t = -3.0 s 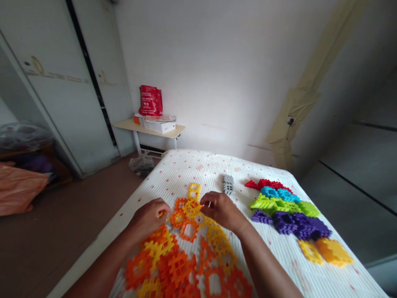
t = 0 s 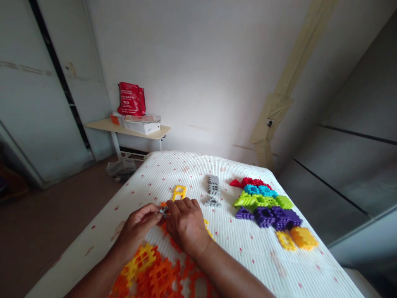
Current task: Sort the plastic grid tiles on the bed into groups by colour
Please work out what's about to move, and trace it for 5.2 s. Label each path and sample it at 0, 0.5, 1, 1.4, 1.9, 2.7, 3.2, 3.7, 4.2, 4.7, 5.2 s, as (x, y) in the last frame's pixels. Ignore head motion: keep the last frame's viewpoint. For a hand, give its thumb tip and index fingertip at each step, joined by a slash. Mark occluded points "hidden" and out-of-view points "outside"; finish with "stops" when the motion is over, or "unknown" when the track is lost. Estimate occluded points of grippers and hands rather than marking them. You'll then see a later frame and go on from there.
small grey grid tile: (163, 212) (173, 219) (211, 201) (211, 201) (210, 201) (209, 202) (210, 202) (214, 202) stops
heap of orange and yellow tiles: (164, 265) (164, 265) (164, 265) (164, 265) (164, 265) (164, 265) (164, 265) (164, 265) (161, 293) outside outside
left hand: (162, 213)/(162, 217) (172, 216)/(173, 221) (169, 217)/(170, 217) (169, 218)/(170, 218) (168, 219)/(170, 218) (168, 219)/(170, 218) (164, 214)/(166, 213) (136, 226)/(142, 222) (124, 278)/(132, 249) (128, 262)/(135, 238) outside
right hand: (167, 218)/(166, 204) (184, 218)/(180, 206) (221, 202)/(214, 194) (220, 202)/(215, 196) (218, 205)/(213, 194) (214, 202)/(210, 201) (214, 203)/(210, 201) (191, 293)/(177, 265) outside (193, 261)/(187, 243) outside/(230, 280)

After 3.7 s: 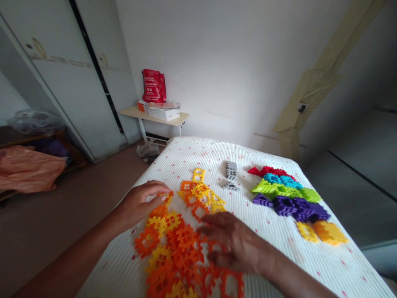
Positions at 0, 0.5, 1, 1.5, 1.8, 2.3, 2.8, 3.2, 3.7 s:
heap of orange and yellow tiles: (185, 242) (188, 235) (192, 230) (196, 230) (198, 222) (200, 211) (195, 213) stops
left hand: (165, 195)/(169, 192) (158, 231)/(162, 212) (161, 220)/(164, 204) outside/(162, 253) (174, 279)/(178, 239) unknown
right hand: (211, 252)/(199, 230) outside/(172, 280) (212, 229)/(207, 215) outside/(245, 251) (221, 276)/(223, 232) (208, 271)/(211, 227) (210, 265)/(211, 231) (209, 270)/(209, 232) (232, 222)/(235, 205)

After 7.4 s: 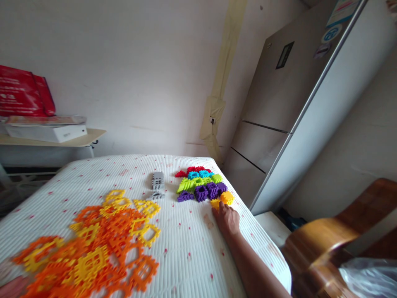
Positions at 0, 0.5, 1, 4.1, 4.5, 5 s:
right hand: (216, 208)/(219, 209) (217, 208)/(219, 209) (207, 215)/(207, 213) (208, 211)/(211, 217) (190, 224)/(195, 231) (191, 223)/(195, 230)

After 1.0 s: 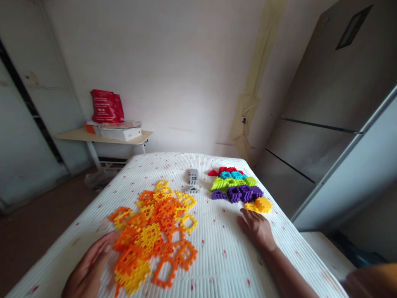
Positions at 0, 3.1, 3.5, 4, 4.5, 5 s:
yellow open-frame tile: (162, 185) (162, 185) (162, 185) (165, 187) (152, 188) (147, 198)
left hand: (110, 244)/(115, 235) (103, 210)/(107, 206) (155, 186)/(159, 182) (163, 188)/(161, 185) (151, 188)/(151, 189) (151, 197)/(149, 203)
right hand: (241, 217)/(241, 215) (242, 213)/(245, 220) (225, 222)/(230, 230) stops

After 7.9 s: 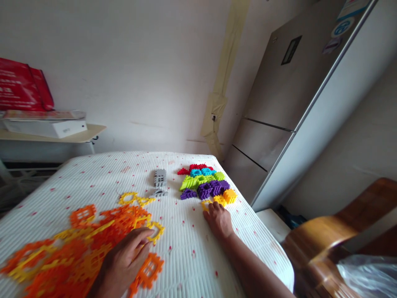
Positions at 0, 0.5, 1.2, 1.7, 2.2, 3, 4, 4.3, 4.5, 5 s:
yellow open-frame tile: (128, 198) (128, 198) (128, 198) (131, 196) (138, 207) (155, 234) (215, 199) stops
left hand: (147, 242)/(152, 236) (148, 242)/(152, 236) (132, 228)/(139, 225) (129, 203)/(134, 190) unknown
right hand: (207, 211)/(209, 210) (208, 209)/(207, 210) (199, 214)/(200, 217) (193, 221)/(196, 229) (193, 222)/(196, 229) (166, 248)/(166, 225) (208, 207)/(210, 208) stops

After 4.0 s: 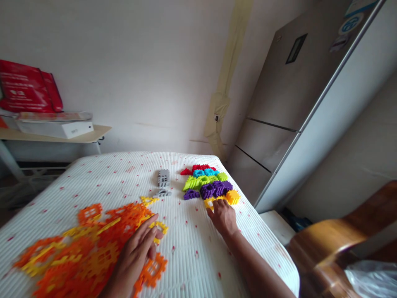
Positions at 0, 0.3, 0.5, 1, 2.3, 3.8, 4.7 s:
yellow open-frame tile: (159, 229) (159, 229) (159, 229) (159, 229) (160, 233) (168, 234) (211, 202)
left hand: (156, 229)/(155, 216) (156, 227)/(157, 216) (157, 227)/(157, 215) (156, 227)/(155, 216) (153, 242)/(160, 241) (164, 235)/(165, 228) (160, 234)/(161, 227)
right hand: (211, 208)/(214, 209) (210, 208)/(213, 209) (211, 208)/(213, 209) (211, 208)/(213, 209) (195, 220)/(198, 226) (171, 250)/(170, 232) (212, 207)/(214, 206)

